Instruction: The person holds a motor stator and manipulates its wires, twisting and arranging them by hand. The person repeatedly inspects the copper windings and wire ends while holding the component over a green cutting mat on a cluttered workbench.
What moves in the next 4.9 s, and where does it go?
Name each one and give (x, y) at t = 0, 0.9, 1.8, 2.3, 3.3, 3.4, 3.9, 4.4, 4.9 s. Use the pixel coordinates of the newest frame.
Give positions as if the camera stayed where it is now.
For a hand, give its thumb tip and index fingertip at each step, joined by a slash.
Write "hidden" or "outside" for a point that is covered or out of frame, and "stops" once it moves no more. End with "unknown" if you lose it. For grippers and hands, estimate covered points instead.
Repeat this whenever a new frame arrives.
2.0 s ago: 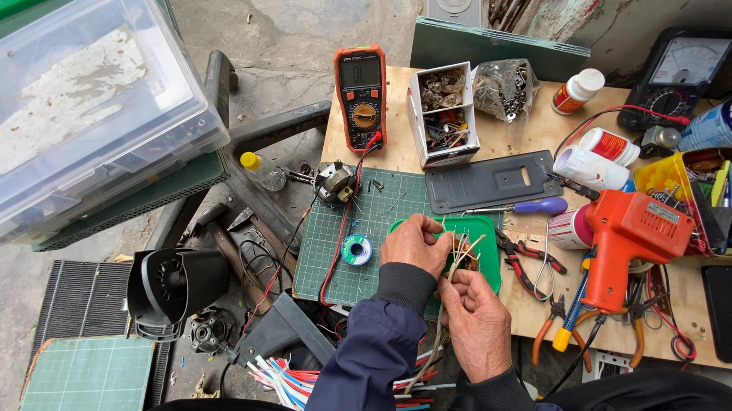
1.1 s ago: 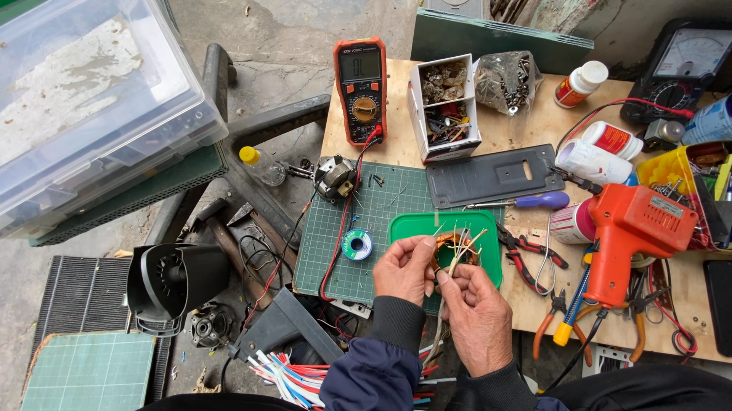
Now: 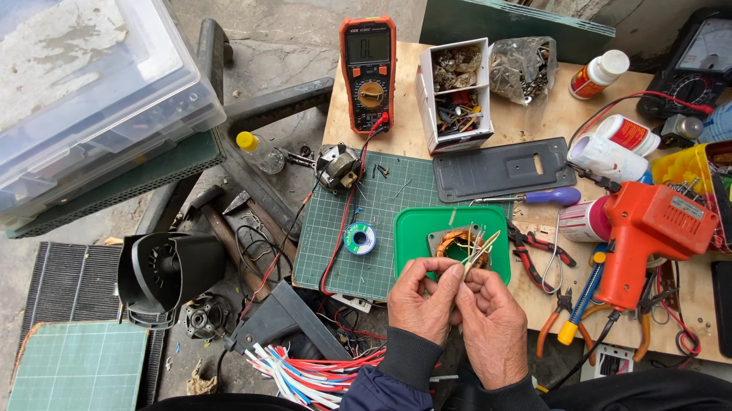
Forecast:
left hand: (455, 269)/(455, 269) (443, 236)/(443, 240) (438, 223)/(438, 225) (449, 258)/(449, 252) (457, 246)/(462, 233) (454, 243)/(461, 235) (453, 244)/(457, 233) (453, 243)/(456, 234) (452, 251)/(442, 225)
right hand: (457, 284)/(457, 278) (453, 287)/(455, 286) (447, 282)/(448, 280) (450, 286)/(451, 281) (480, 245)/(475, 244) (466, 242)/(465, 239) (473, 237)/(471, 240) (474, 236)/(472, 237) (481, 234)/(478, 236)

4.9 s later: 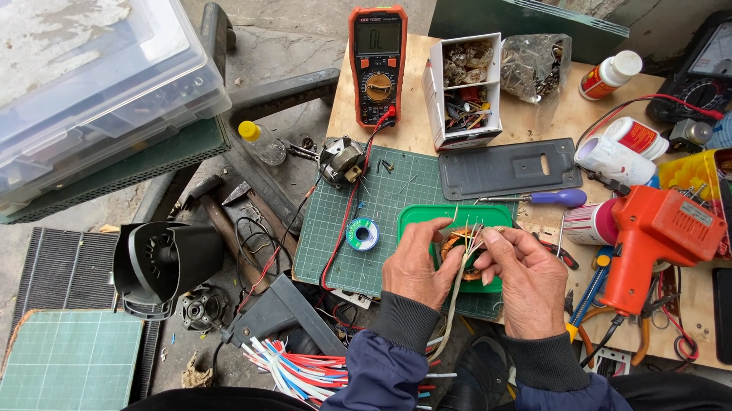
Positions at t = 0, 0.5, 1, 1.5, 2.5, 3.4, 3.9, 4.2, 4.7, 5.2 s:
beige multi-wire cable: (456, 287) (460, 287) (460, 288) (462, 288) (463, 287) (464, 287) (429, 281) (439, 262) (439, 253) (439, 252)
left hand: (457, 248)/(448, 222) (457, 251)/(448, 235) (458, 247)/(452, 233) (459, 240)/(462, 234) (457, 241)/(459, 239) (466, 322)/(446, 305) (441, 294)/(424, 276) (451, 264)/(438, 244) (443, 249)/(443, 238) (440, 251)/(444, 241)

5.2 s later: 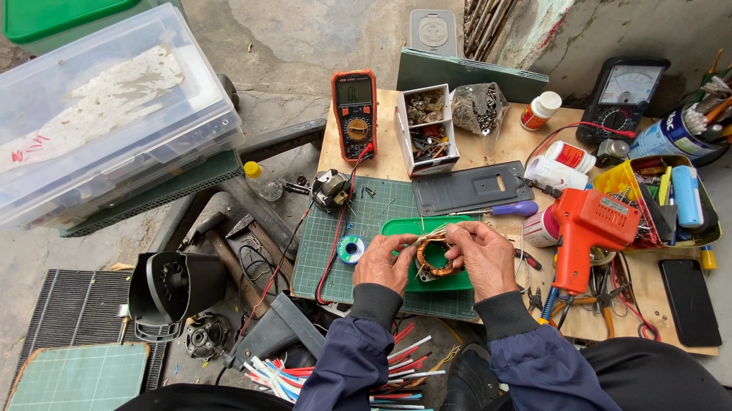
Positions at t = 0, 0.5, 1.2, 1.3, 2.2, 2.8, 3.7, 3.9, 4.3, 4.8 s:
beige multi-wire cable: (413, 249) (413, 249) (415, 247) (415, 246) (417, 244) (415, 253) (413, 267) (412, 270) (410, 271) (392, 262)
left hand: (414, 248)/(416, 240) (414, 250)/(409, 231) (423, 240)/(417, 233) (423, 240)/(418, 233) (426, 240)/(421, 231) (414, 245)/(414, 236) (419, 252)/(415, 243) (417, 251)/(413, 242) (419, 251)/(411, 241) (401, 244)/(394, 236)
right hand: (448, 228)/(450, 228) (449, 230)/(451, 230) (452, 227)/(457, 225) (466, 219)/(470, 215) (442, 240)/(439, 213) (442, 231)/(438, 222) (445, 291)/(466, 234) (440, 291)/(466, 234) (441, 289)/(455, 226) (434, 280)/(451, 207)

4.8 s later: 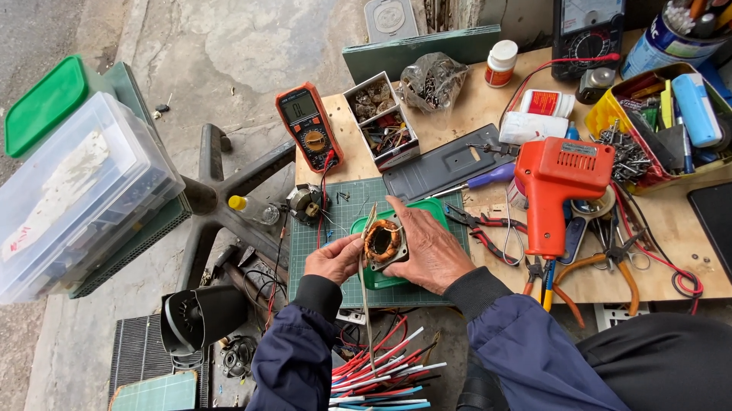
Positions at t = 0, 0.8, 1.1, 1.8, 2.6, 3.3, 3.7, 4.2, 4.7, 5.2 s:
left hand: (364, 243)/(362, 236) (371, 243)/(369, 237) (377, 242)/(375, 236) (372, 244)/(378, 242) stops
right hand: (388, 274)/(389, 198) (396, 278)/(401, 201) (394, 279)/(400, 208) (376, 245)/(377, 249) (377, 244)/(378, 255) (387, 236)/(390, 248) (388, 234)/(388, 246) (388, 234)/(390, 245) (386, 239)/(387, 251) (385, 241)/(388, 252)

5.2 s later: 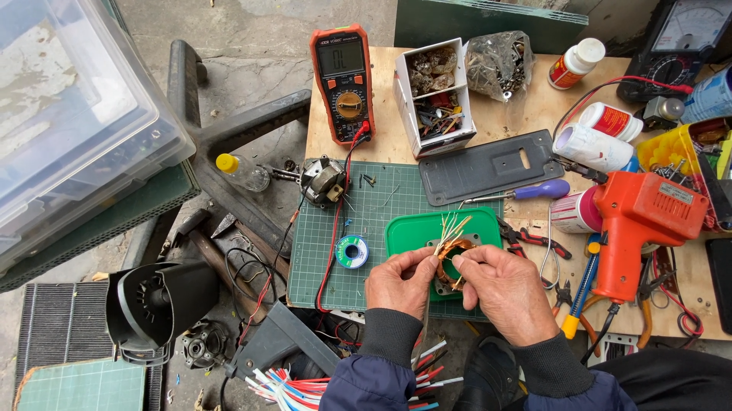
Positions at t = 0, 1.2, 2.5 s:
right hand: (456, 261)/(454, 272) (473, 250)/(472, 241) (454, 236)/(447, 252)

